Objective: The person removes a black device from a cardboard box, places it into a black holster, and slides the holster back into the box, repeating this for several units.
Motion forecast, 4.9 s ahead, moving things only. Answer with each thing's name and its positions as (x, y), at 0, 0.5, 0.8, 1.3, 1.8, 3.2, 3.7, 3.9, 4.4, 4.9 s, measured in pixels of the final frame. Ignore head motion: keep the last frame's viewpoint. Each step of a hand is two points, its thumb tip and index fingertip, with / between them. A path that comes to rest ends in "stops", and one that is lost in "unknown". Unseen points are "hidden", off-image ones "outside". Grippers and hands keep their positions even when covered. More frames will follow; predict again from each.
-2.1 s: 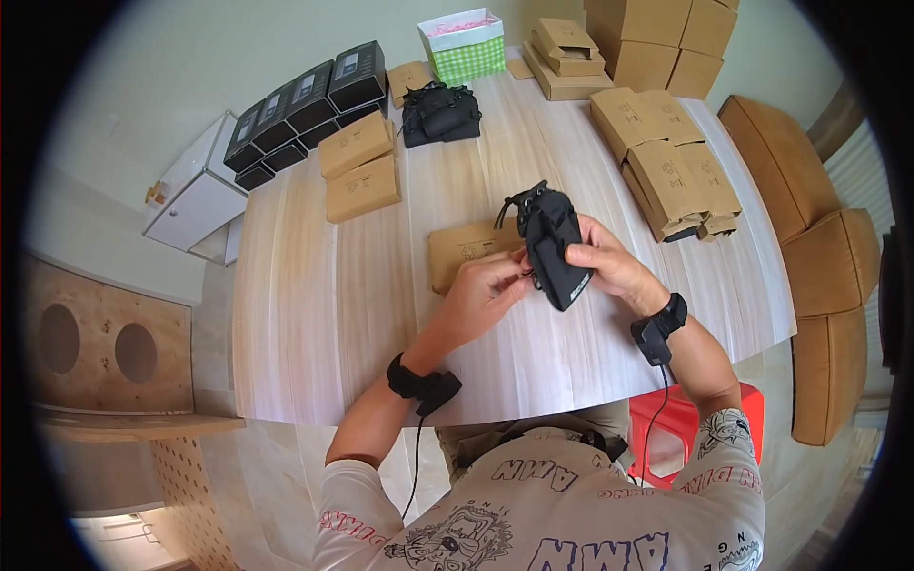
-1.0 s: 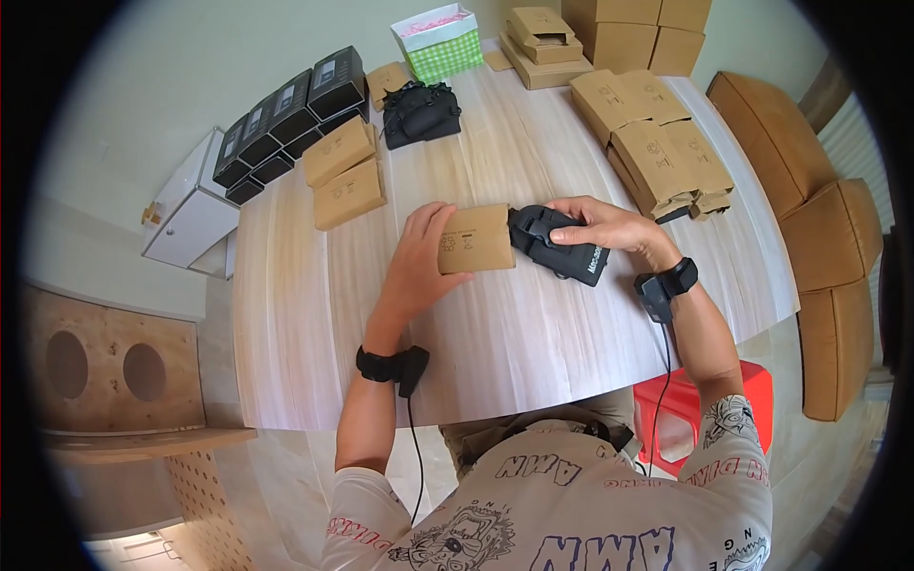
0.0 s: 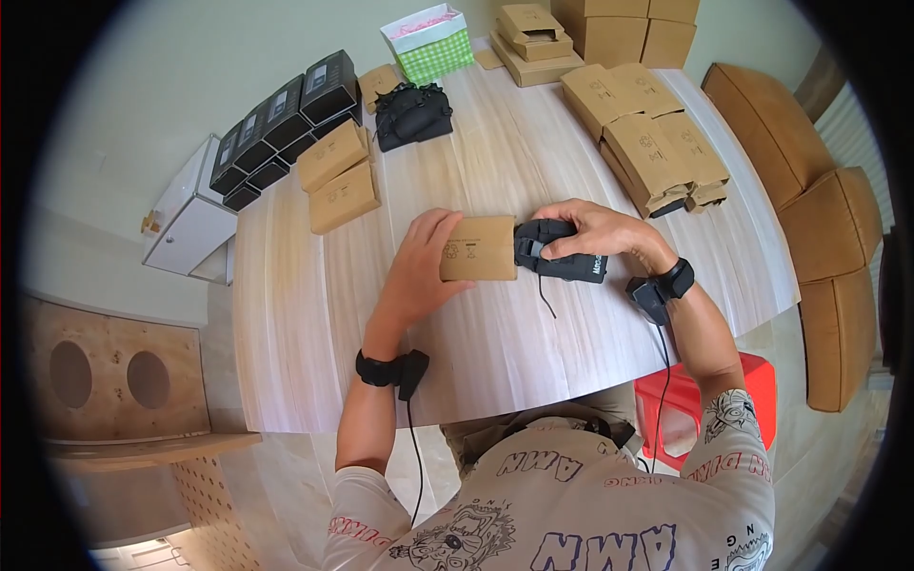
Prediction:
black fabric holster pouch: (557, 250) (553, 259) (556, 257) (524, 225) hidden hidden hidden hidden (535, 211) (516, 225)
small brown cardboard box: (471, 248) (480, 248) (485, 252) (473, 239) (469, 224) (487, 215) (484, 215) (484, 217) (482, 217) (466, 222)
left hand: (468, 284)/(460, 215) (477, 285)/(474, 223) (483, 287)/(479, 224) (476, 274)/(464, 214) (461, 243)/(421, 199) (439, 229)/(426, 194) (436, 225)/(418, 201) (451, 229)/(427, 200) (442, 227)/(412, 195) (417, 220)/(422, 197)
right hand: (545, 257)/(531, 243) (532, 248)/(533, 223) (537, 229)/(531, 211) (524, 217)/(517, 204) (522, 216)/(518, 202) (534, 190)/(522, 198) (532, 197)/(522, 204) (533, 201)/(522, 206) (531, 206)/(527, 209) (522, 217)/(520, 222)

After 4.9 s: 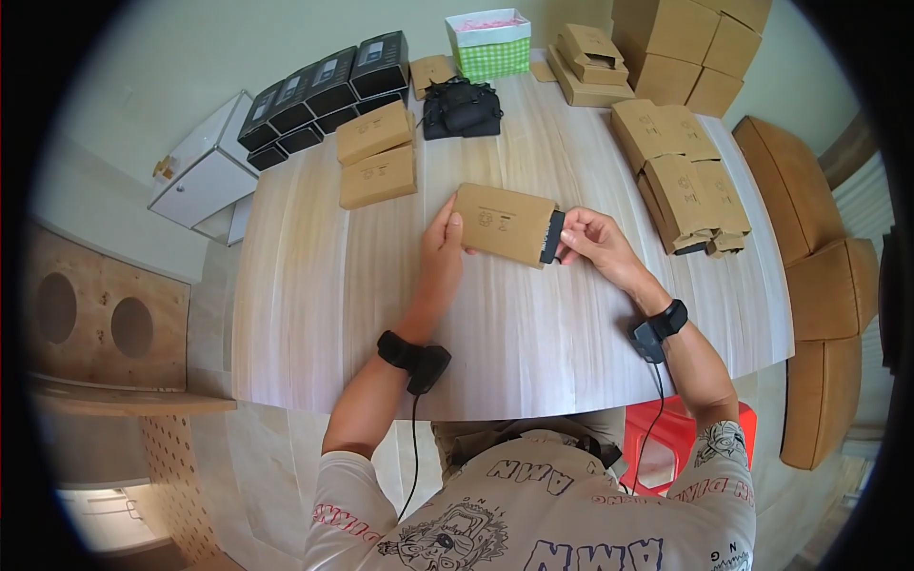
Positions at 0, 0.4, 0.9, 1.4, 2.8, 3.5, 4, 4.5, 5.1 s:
black fabric holster pouch: (553, 237) (550, 236) (564, 225) hidden (567, 201) (538, 241) (539, 234) stops
left hand: (456, 213)/(463, 192) (455, 211)/(462, 192) (471, 216)/(457, 184) (474, 217)/(477, 181) (466, 210)/(482, 198) (458, 206)/(490, 213) stops
right hand: (561, 230)/(558, 234) (557, 230)/(554, 238) (564, 220)/(557, 231) (564, 218)/(553, 225) (557, 229)/(561, 197) (545, 262)/(547, 218) (548, 254)/(546, 215) (556, 262)/(533, 230) (556, 267)/(524, 244)

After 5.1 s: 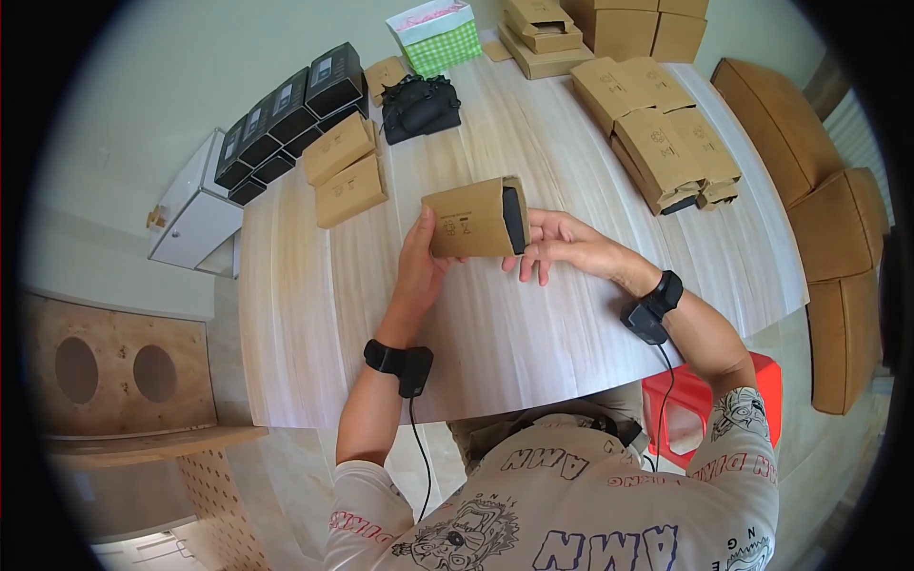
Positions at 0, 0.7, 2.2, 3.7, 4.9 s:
black fabric holster pouch: (513, 220) (515, 209) hidden (529, 210) (521, 210)
small brown cardboard box: (473, 218) (462, 212) (499, 221) (474, 220) (473, 222)
right hand: (527, 253)/(495, 233) (525, 237)/(504, 235) (539, 187)/(512, 213) (533, 197)/(522, 206) (531, 214)/(525, 211)

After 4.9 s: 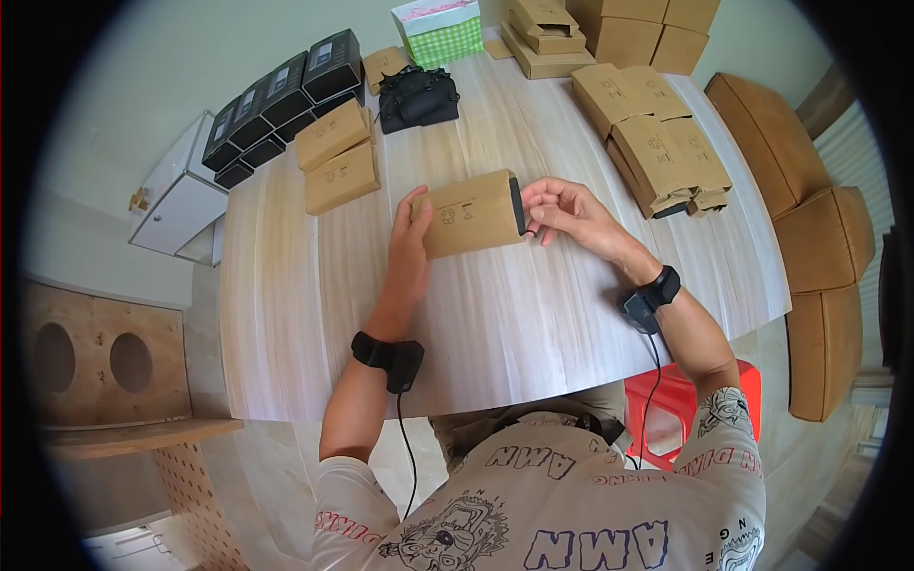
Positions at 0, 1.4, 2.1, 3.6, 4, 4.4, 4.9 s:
black fabric holster pouch: (517, 206) hidden (543, 219) (524, 184) (517, 182) (498, 218) (496, 223)
small brown cardboard box: (468, 214) (487, 215) (481, 218) (448, 212) (415, 220) stops
left hand: (424, 202)/(429, 187) (417, 198)/(440, 179) (432, 203)/(458, 193) (447, 245)/(418, 189) (434, 244)/(402, 184) (500, 255)/(467, 190) (495, 247)/(481, 199)
right hand: (529, 209)/(521, 206) (531, 200)/(520, 185) (542, 181)/(524, 183) (535, 207)/(543, 160) (529, 201)/(536, 160) (509, 245)/(510, 184) (494, 259)/(506, 195)

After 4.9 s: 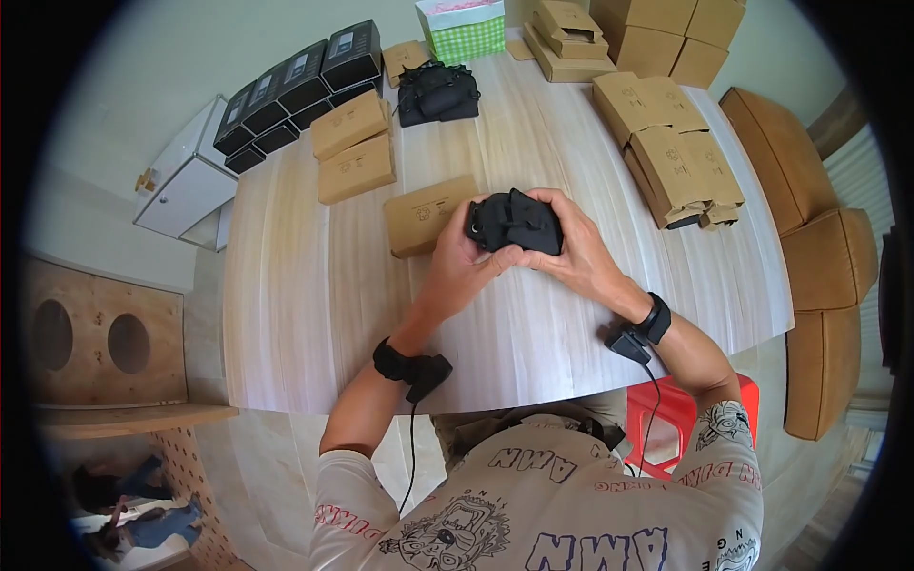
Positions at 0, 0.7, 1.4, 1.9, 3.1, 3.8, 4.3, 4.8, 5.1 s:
black fabric holster pouch: (516, 224) (545, 210) (558, 201) (558, 198) (531, 175) (545, 181) (546, 192) (554, 197) (549, 178)
small brown cardboard box: (428, 216) (428, 216) (428, 216) (428, 216) (428, 216) (460, 199) (470, 206) stops
left hand: (514, 249)/(501, 199) (498, 232)/(496, 203) (503, 233)/(514, 240) (509, 239)/(508, 219) (475, 221)/(455, 199) (462, 238)/(433, 177) (464, 244)/(446, 180) (460, 246)/(447, 181) (475, 238)/(457, 179)
right hand: (512, 261)/(527, 197) (557, 192)/(535, 190) (586, 175)/(527, 179) (583, 178)/(541, 188) (569, 177)/(553, 174) (583, 169)/(561, 174) (574, 183)/(563, 174) (570, 186)/(563, 184) (571, 183)/(557, 168)

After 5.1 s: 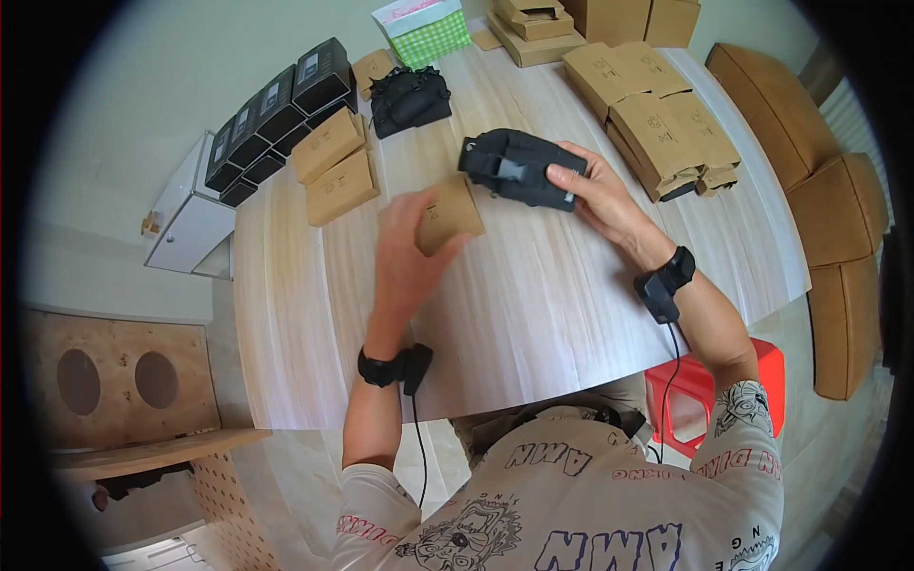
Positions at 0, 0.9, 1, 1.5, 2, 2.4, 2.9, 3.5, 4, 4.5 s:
black fabric holster pouch: (523, 168) (496, 215) (493, 221) (492, 222) (527, 181) (522, 201) (495, 220) (506, 260) (505, 223) (518, 190)
small brown cardboard box: (440, 214) (418, 223) (418, 223) (418, 223) (418, 223) (446, 218) (418, 221) stops
left hand: (458, 240)/(428, 186) (489, 247)/(489, 217) (473, 230)/(486, 209) (461, 224)/(472, 199) (442, 243)/(406, 185) (448, 254)/(416, 192) (448, 225)/(469, 200) (494, 252)/(483, 220) (498, 255)/(492, 219) (465, 238)/(431, 190)
right hand: (544, 170)/(531, 157) (538, 223)/(508, 180) (536, 229)/(505, 185) (534, 231)/(494, 195) (555, 200)/(528, 156) (548, 219)/(521, 177) (536, 234)/(500, 193) (509, 268)/(497, 214) (538, 180)/(517, 184) (550, 154)/(535, 172)

